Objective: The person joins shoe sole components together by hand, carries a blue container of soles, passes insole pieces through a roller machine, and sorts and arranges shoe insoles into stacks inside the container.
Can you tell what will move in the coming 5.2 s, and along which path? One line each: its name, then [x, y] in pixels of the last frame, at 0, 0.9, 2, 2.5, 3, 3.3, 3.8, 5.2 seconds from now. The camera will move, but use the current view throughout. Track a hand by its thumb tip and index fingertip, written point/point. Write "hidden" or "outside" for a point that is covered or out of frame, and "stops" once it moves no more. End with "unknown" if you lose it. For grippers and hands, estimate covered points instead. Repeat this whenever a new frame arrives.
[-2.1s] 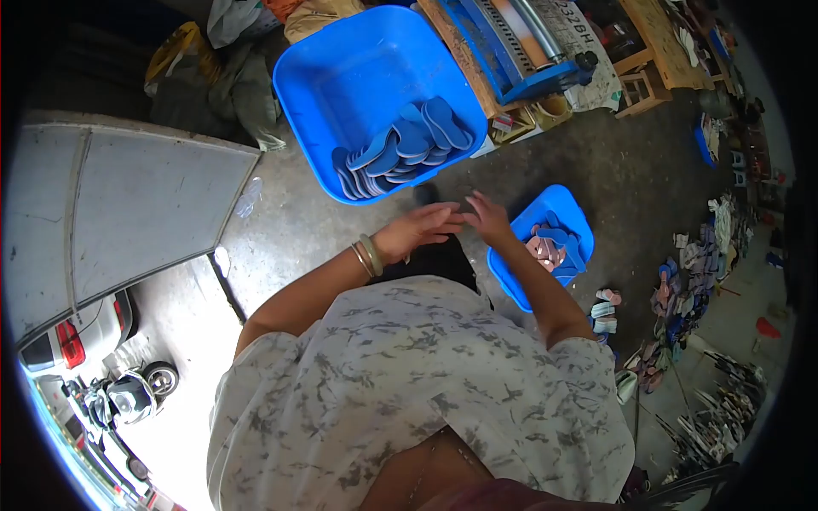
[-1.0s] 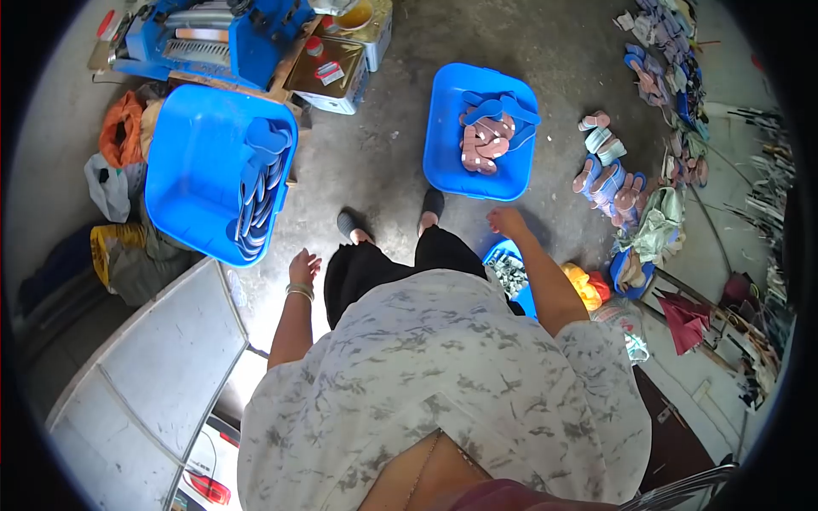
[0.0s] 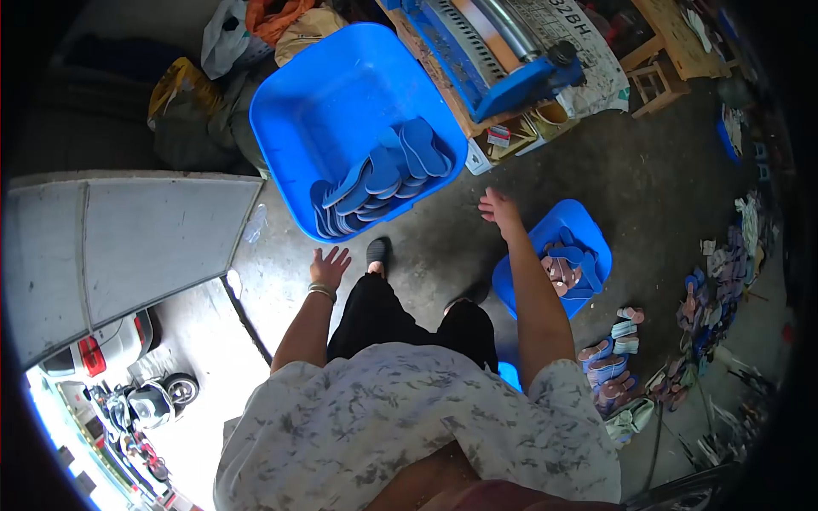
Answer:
large blue plastic tub: [358, 130] [332, 146] [344, 146] [334, 142] stops
large blue plastic tub: [557, 259] [557, 259] [557, 259] [557, 259] [557, 259] [557, 259] [553, 265] [658, 54]
left hand: [314, 250]/[323, 248] [233, 201]/[237, 198] [237, 160]/[238, 153] [227, 196]/[236, 201] [360, 275]/[358, 266] [495, 249]/[491, 235] [538, 238]/[528, 229] [646, 46]/[630, 33]
right hand: [486, 189]/[482, 192] [347, 256]/[347, 259] [376, 210]/[385, 208] [410, 213]/[414, 210] [494, 322]/[492, 321] [530, 332]/[525, 331] [532, 320]/[524, 321] [726, 137]/[719, 132]

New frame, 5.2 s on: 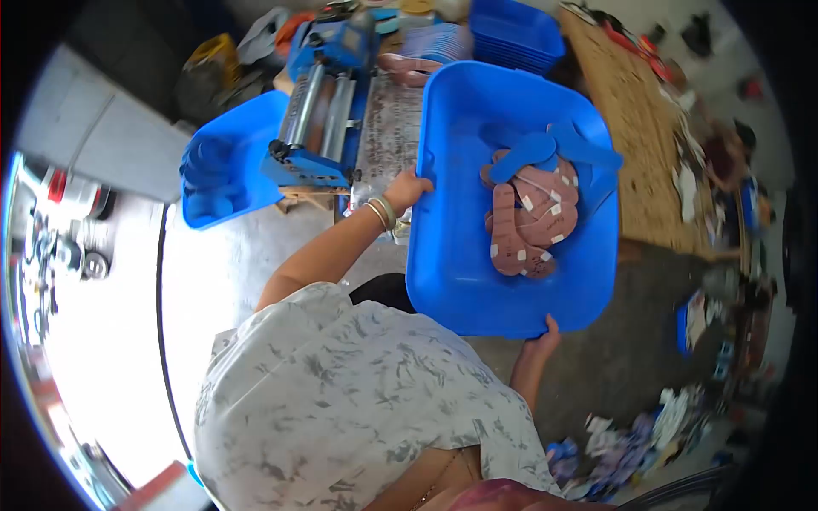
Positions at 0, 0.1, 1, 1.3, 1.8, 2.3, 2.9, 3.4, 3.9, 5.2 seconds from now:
large blue plastic tub: [514, 202] [499, 190] [506, 38] [489, 39] [496, 45] [482, 39] stops
pink and blue insole: hidden hidden hidden hidden [521, 43] [545, 31] [489, 104] [408, 120] [462, 78] hidden
pink and blue insole: hidden hidden hidden hidden hidden hidden [484, 68] [480, 67] [480, 21] [417, 99]
left hand: [432, 185]/[435, 170] [424, 179]/[427, 165] [469, 39]/[454, 35] [488, 53]/[467, 48] [493, 58]/[467, 61] [562, 65]/[534, 54] [489, 119]/[478, 116] [401, 130]/[395, 132] [533, 67]/[509, 54] [473, 113]/[452, 117]
right hand: [550, 315]/[553, 308] [547, 297]/[547, 290] [597, 70]/[591, 67] [577, 49]/[570, 50] [534, 17]/outside [524, 26]/outside [496, 40]/[479, 25] [509, 74]/[481, 60] [519, 57]/[488, 26] [489, 26]/[468, 6]

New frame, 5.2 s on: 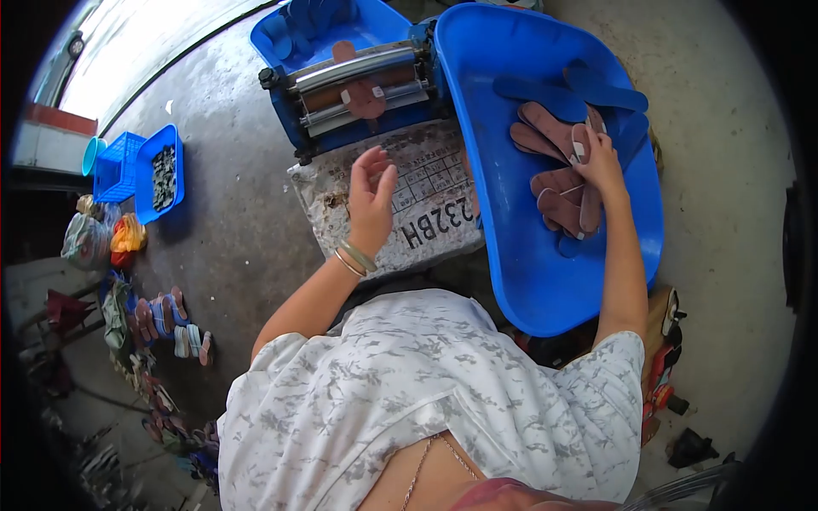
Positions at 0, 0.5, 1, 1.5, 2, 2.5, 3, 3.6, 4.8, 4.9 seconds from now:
pink and blue insole: [588, 176] [464, 192] [369, 119] [372, 85] [372, 85] hidden hidden hidden hidden hidden
pink and blue insole: hidden hidden [595, 131] [584, 94] [409, 99] [364, 128] [356, 89] [356, 89] hidden hidden
pink and blue insole: [539, 97] [539, 97] [539, 97] [539, 97] [539, 97] [569, 68] [479, 129] [378, 129] [357, 40] [357, 40]
pink and blue insole: hidden hidden hidden hidden hidden [569, 160] [569, 160] [569, 160] [548, 207] [539, 183]
left hand: [392, 170]/[377, 148] [420, 232]/[443, 211] [377, 143]/[382, 133] [402, 130]/[377, 109] [413, 172]/[409, 141] [370, 153]/[378, 144] [391, 188]/[415, 153] [378, 154]/[383, 143] [511, 232]/[515, 183] [496, 223]/[507, 191]
right hand: [582, 165]/[589, 126] [529, 187]/[517, 132] [573, 173]/[590, 142] [601, 129]/[608, 116] [549, 76]/[555, 62] [587, 67]/[590, 56] [477, 222]/[465, 213] [592, 196]/[592, 181] [586, 109]/[580, 94] [585, 89]/[577, 71]

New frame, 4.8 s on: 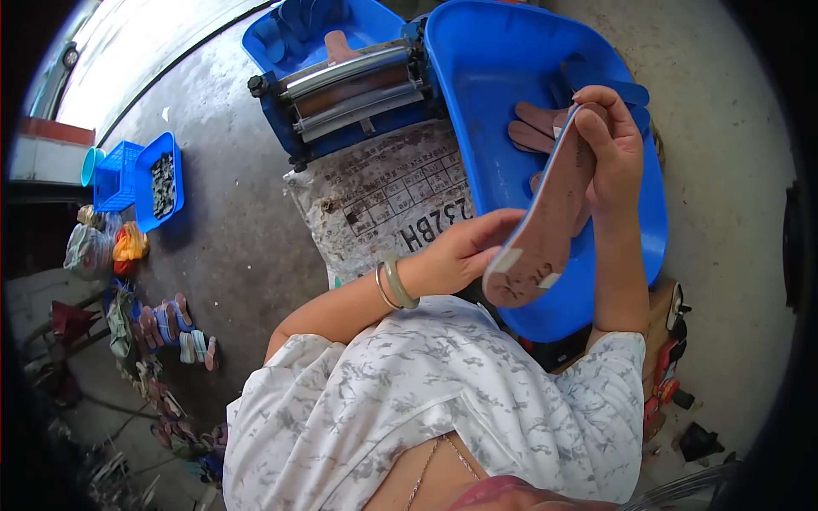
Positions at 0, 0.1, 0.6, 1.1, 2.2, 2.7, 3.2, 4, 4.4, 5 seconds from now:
pink and blue insole: [547, 215] [537, 190] [375, 137] [394, 96] hidden hidden hidden hidden hidden hidden
pink and blue insole: hidden hidden [573, 161] [575, 145] [366, 112] [362, 76] [362, 76] hidden hidden hidden
pink and blue insole: hidden hidden hidden hidden [605, 114] [417, 175] [376, 122] [406, 45] [406, 45] hidden
pink and blue insole: hidden hidden hidden hidden hidden [560, 126] [581, 134] [389, 169] [372, 121] [406, 86]
pink and blue insole: hidden hidden hidden hidden hidden hidden hidden [558, 124] [567, 109] [470, 146]
left hand: [508, 243]/[512, 191] [492, 234]/[504, 199] [371, 156]/[380, 156] [415, 136]/[370, 104] [350, 127]/[325, 127] [400, 219]/[407, 200] [370, 131]/[375, 126] [384, 194]/[390, 181] [373, 139]/[374, 135] [451, 218]/[448, 190]
right hand: [587, 113]/[579, 96] [585, 92]/[576, 71] [577, 170]/[601, 152] [582, 163]/[587, 153] [641, 144]/[634, 123] [589, 173]/[580, 151] [611, 161]/[613, 151] [572, 148]/[571, 117] [581, 145]/[583, 104] [576, 142]/[586, 113]

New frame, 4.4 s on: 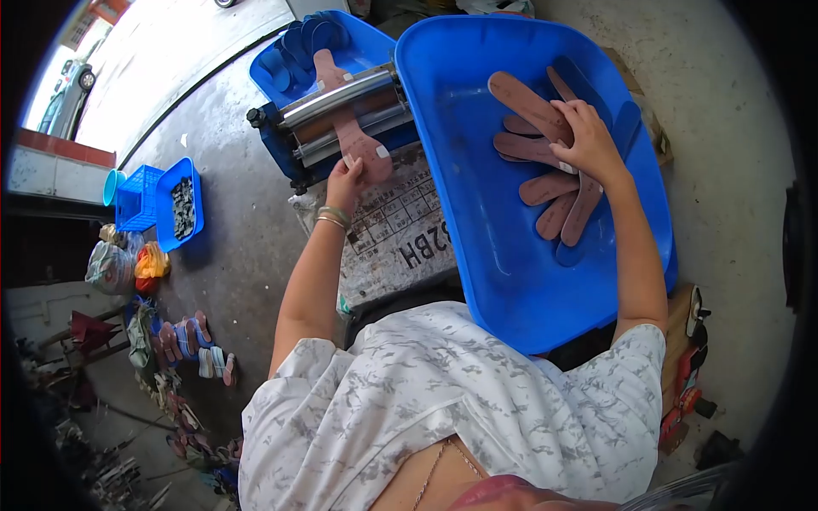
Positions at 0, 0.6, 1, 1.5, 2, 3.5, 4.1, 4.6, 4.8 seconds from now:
pink and blue insole: [359, 144] [359, 111] [359, 111] hidden hidden hidden hidden hidden hidden
pink and blue insole: [537, 111] [427, 159] [363, 161] [329, 137] [329, 137] hidden hidden hidden hidden
pink and blue insole: [582, 211] [582, 211] [581, 205] [465, 177] [350, 180] [311, 73] hidden hidden hidden
pink and blue insole: hidden hidden hidden hidden hidden [333, 159] [355, 145] [337, 113] [323, 89]
pink and blue insole: [564, 92] [564, 92] [564, 92] [564, 92] [564, 92] [557, 96] [560, 89] [357, 129] [332, 177]
left hand: [361, 162]/[365, 157] [411, 229]/[410, 204] [359, 179]/[363, 174] [369, 175]/[391, 155] [359, 212]/[368, 197] [352, 202]/[343, 177] [353, 157]/[356, 155] [365, 192]/[372, 155] [338, 209]/[339, 196]
right hand: [558, 147]/[556, 104] [543, 143]/[555, 112] [578, 173]/[595, 143] [490, 209]/[443, 205] [506, 171]/[475, 160] [537, 96]/[553, 72] [600, 97]/[601, 86] [454, 193]/[441, 163] [586, 95]/[599, 77]

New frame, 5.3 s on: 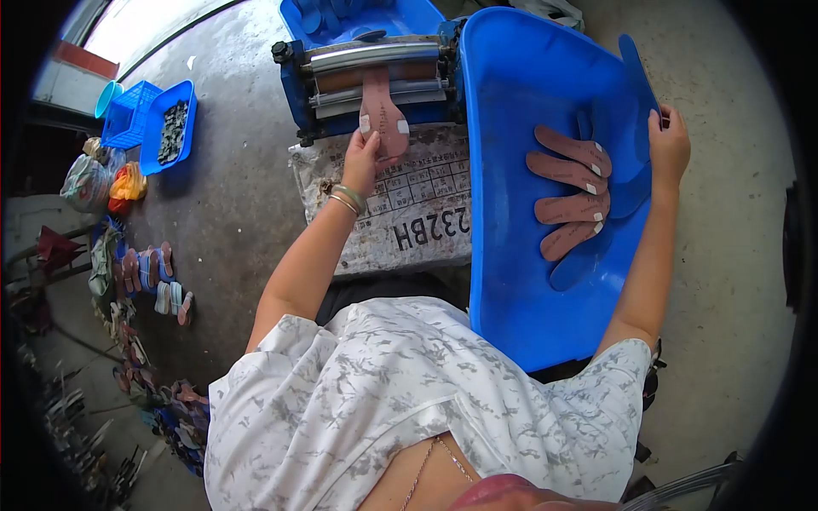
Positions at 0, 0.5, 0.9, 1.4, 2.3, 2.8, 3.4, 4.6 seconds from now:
pink and blue insole: [381, 118] [372, 73] [365, 35] hidden hidden hidden hidden hidden
pink and blue insole: [643, 92] [426, 132] [375, 148] [384, 107] [367, 29] hidden hidden hidden
pink and blue insole: [574, 149] [574, 149] [566, 150] [585, 135] [374, 135] [377, 102] [377, 102] hidden
pink and blue insole: [566, 171] [566, 171] [566, 171] [566, 171] [562, 170] [592, 134] [382, 156] [381, 35]
pink and blue insole: [571, 208] [571, 208] [571, 208] [571, 208] [571, 208] [571, 208] [567, 210] [386, 159]
left hand: [378, 133]/[381, 127] [441, 202]/[445, 136] [374, 165]/[379, 156] [372, 111]/[344, 110] [378, 157]/[379, 146] [447, 164]/[404, 113] [378, 181]/[381, 171] [377, 183]/[383, 171]
right hand: [655, 110]/[661, 108] [499, 191]/[496, 143] [576, 163]/[573, 134] [578, 143]/[604, 107] [575, 194]/[574, 157] [567, 154]/[600, 112] [577, 223]/[569, 186] [584, 205]/[608, 192]

